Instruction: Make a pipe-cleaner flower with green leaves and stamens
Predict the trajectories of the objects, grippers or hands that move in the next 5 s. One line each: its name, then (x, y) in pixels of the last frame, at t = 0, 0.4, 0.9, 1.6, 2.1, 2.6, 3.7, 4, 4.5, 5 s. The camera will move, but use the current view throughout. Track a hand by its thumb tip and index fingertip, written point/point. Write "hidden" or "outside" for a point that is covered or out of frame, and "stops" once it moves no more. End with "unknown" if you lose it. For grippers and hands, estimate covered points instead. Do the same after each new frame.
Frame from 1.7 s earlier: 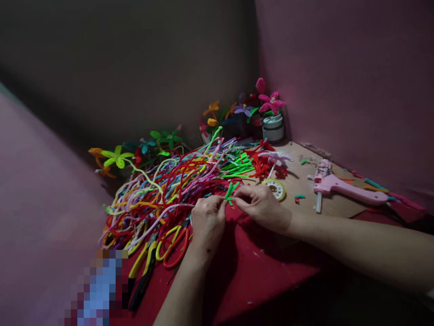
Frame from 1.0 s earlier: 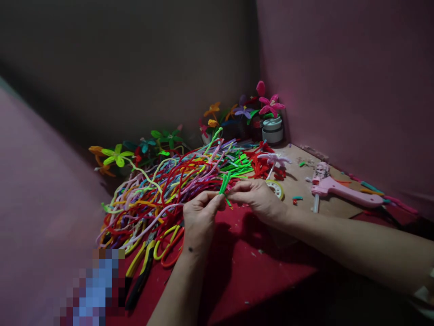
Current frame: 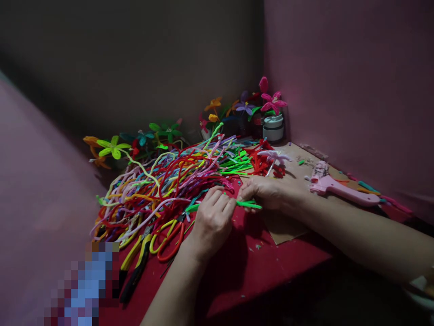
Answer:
green pipe-cleaner leaf: (222, 205) (221, 202) (210, 203) (214, 186) (218, 194) (219, 199) (239, 174) (240, 172) (242, 176) (242, 179)
pair of long green pipe cleaners: hidden hidden hidden hidden hidden hidden hidden (254, 79) (236, 177) (236, 178)
left hand: (233, 205)/(239, 208) (231, 202)/(235, 205) (231, 203)/(233, 205) (232, 192)/(230, 199) (214, 183)/(212, 188) (207, 183)/(207, 188) (238, 196)/(236, 200) (237, 201)/(239, 205) (234, 202)/(236, 210) (243, 203)/(236, 216)
right hand: (242, 202)/(246, 202) (237, 201)/(236, 204) (236, 204)/(239, 209) (230, 202)/(234, 205) (230, 208)/(238, 210) (229, 211)/(237, 213) (232, 191)/(237, 193) (233, 194)/(236, 197) (232, 192)/(234, 196) (236, 180)/(242, 185)

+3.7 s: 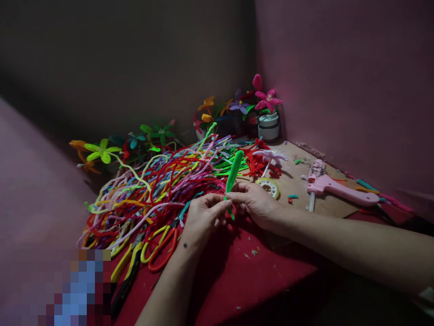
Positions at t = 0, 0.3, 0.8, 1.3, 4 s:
green pipe-cleaner leaf: (233, 177) (234, 174) (238, 177) (238, 180) (279, 192)
pair of long green pipe cleaners: hidden (244, 76) (230, 180) (229, 181) hidden
left hand: (232, 200)/(230, 204) (231, 205)/(234, 209) (229, 206)/(230, 215) (237, 207)/(230, 221) (222, 186)/(226, 185)
right hand: (225, 195)/(231, 197) (227, 198)/(230, 201) (225, 196)/(229, 200) (230, 183)/(236, 188) (241, 164)/(237, 161)

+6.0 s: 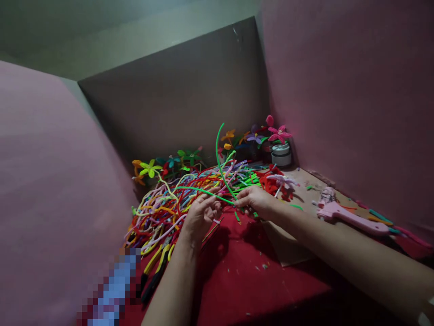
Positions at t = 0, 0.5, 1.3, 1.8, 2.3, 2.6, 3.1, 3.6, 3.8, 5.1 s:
pair of long green pipe cleaners: hidden (225, 197) (217, 200) (214, 200) (204, 203) (204, 204) (205, 204) (207, 205) (214, 208) (235, 213)
left hand: (216, 197)/(219, 191) (229, 202)/(234, 208) (226, 202)/(228, 205) (224, 203)/(226, 206) (202, 197)/(199, 199) (204, 198)/(200, 200) (205, 198)/(201, 202) (204, 199)/(200, 201) (212, 201)/(208, 204) (239, 212)/(235, 216)
right hand: (234, 205)/(239, 206) (235, 215)/(237, 221) (236, 222)/(235, 229) (236, 224)/(235, 229) (240, 227)/(239, 231) (243, 222)/(236, 224) (245, 223)/(237, 224) (245, 227)/(235, 229) (236, 214)/(239, 228) (234, 212)/(238, 215)

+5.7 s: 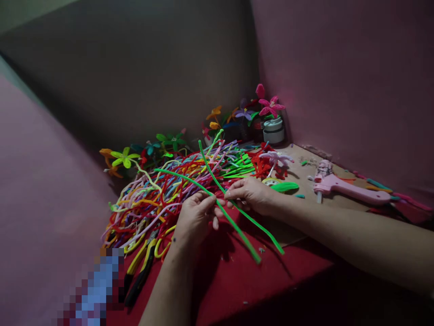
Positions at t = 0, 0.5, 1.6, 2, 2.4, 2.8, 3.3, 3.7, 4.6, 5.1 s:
pair of long green pipe cleaners: (222, 198) (224, 199) (220, 201) (220, 206) (219, 209) (225, 181) (231, 180) (234, 177) (230, 207) (218, 202)
left hand: (220, 196)/(219, 201) (226, 201)/(225, 205) (220, 201)/(217, 205) (222, 210)/(225, 206) (221, 207)/(214, 204) (218, 199)/(225, 193) (247, 208)/(248, 213) (249, 212)/(251, 215) (229, 198)/(231, 202) (207, 188)/(207, 193)
right hand: (224, 196)/(228, 200) (223, 201)/(228, 205) (225, 206)/(223, 206) (223, 206)/(214, 211) (224, 205)/(220, 215) (220, 179)/(222, 182) (225, 175)/(227, 176) (231, 173)/(229, 173) (230, 218)/(236, 223) (219, 206)/(221, 211)

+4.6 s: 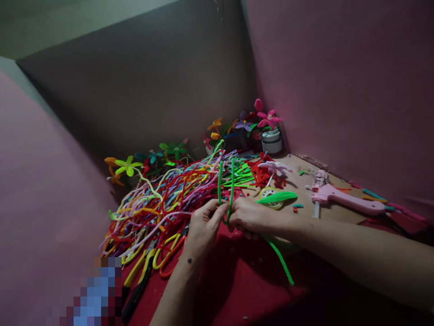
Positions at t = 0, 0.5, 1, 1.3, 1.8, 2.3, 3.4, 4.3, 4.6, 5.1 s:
pair of long green pipe cleaners: (231, 216) (219, 210) (216, 210) (219, 206) (220, 208) (228, 196) (229, 211) (223, 207) (229, 198) (235, 193)
left hand: (229, 206)/(232, 210) (209, 196)/(209, 201) (204, 195)/(206, 199) (219, 206)/(219, 199) (215, 199)/(214, 214) (204, 193)/(224, 202) (214, 205)/(214, 207) (217, 201)/(217, 204) (232, 210)/(226, 219) (255, 218)/(254, 234)
right hand: (230, 227)/(236, 232) (220, 214)/(222, 219) (218, 212)/(219, 219) (220, 209)/(223, 217) (221, 213)/(219, 218) (226, 200)/(222, 200) (228, 211)/(230, 212) (221, 207)/(225, 211) (226, 197)/(228, 201) (231, 190)/(235, 190)

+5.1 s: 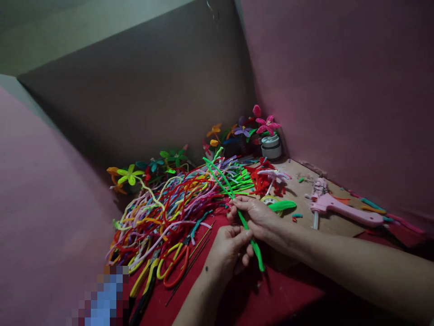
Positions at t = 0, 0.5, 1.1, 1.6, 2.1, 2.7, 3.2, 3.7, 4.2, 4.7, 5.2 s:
pair of long green pipe cleaners: (236, 205) (227, 206) (224, 218) (223, 230) (224, 231) (221, 226) (221, 229) (219, 218) (216, 219) (216, 221) (217, 224)
left hand: (255, 231)/(255, 247) (219, 209)/(214, 203) (218, 228)/(229, 213) (215, 238)/(227, 230) (224, 228)/(214, 239) (213, 234)/(218, 227) (224, 230)/(217, 242) (219, 218)/(218, 224) (216, 217)/(210, 225) (215, 219)/(209, 230) (215, 222)/(216, 227)
right hand: (232, 202)/(236, 202) (228, 208)/(228, 211) (227, 218)/(229, 219) (228, 231)/(228, 233) (231, 232)/(233, 241) (224, 228)/(228, 233) (229, 232)/(232, 246) (221, 220)/(226, 231) (223, 219)/(225, 225) (221, 218)/(226, 226) (221, 230)/(223, 226)

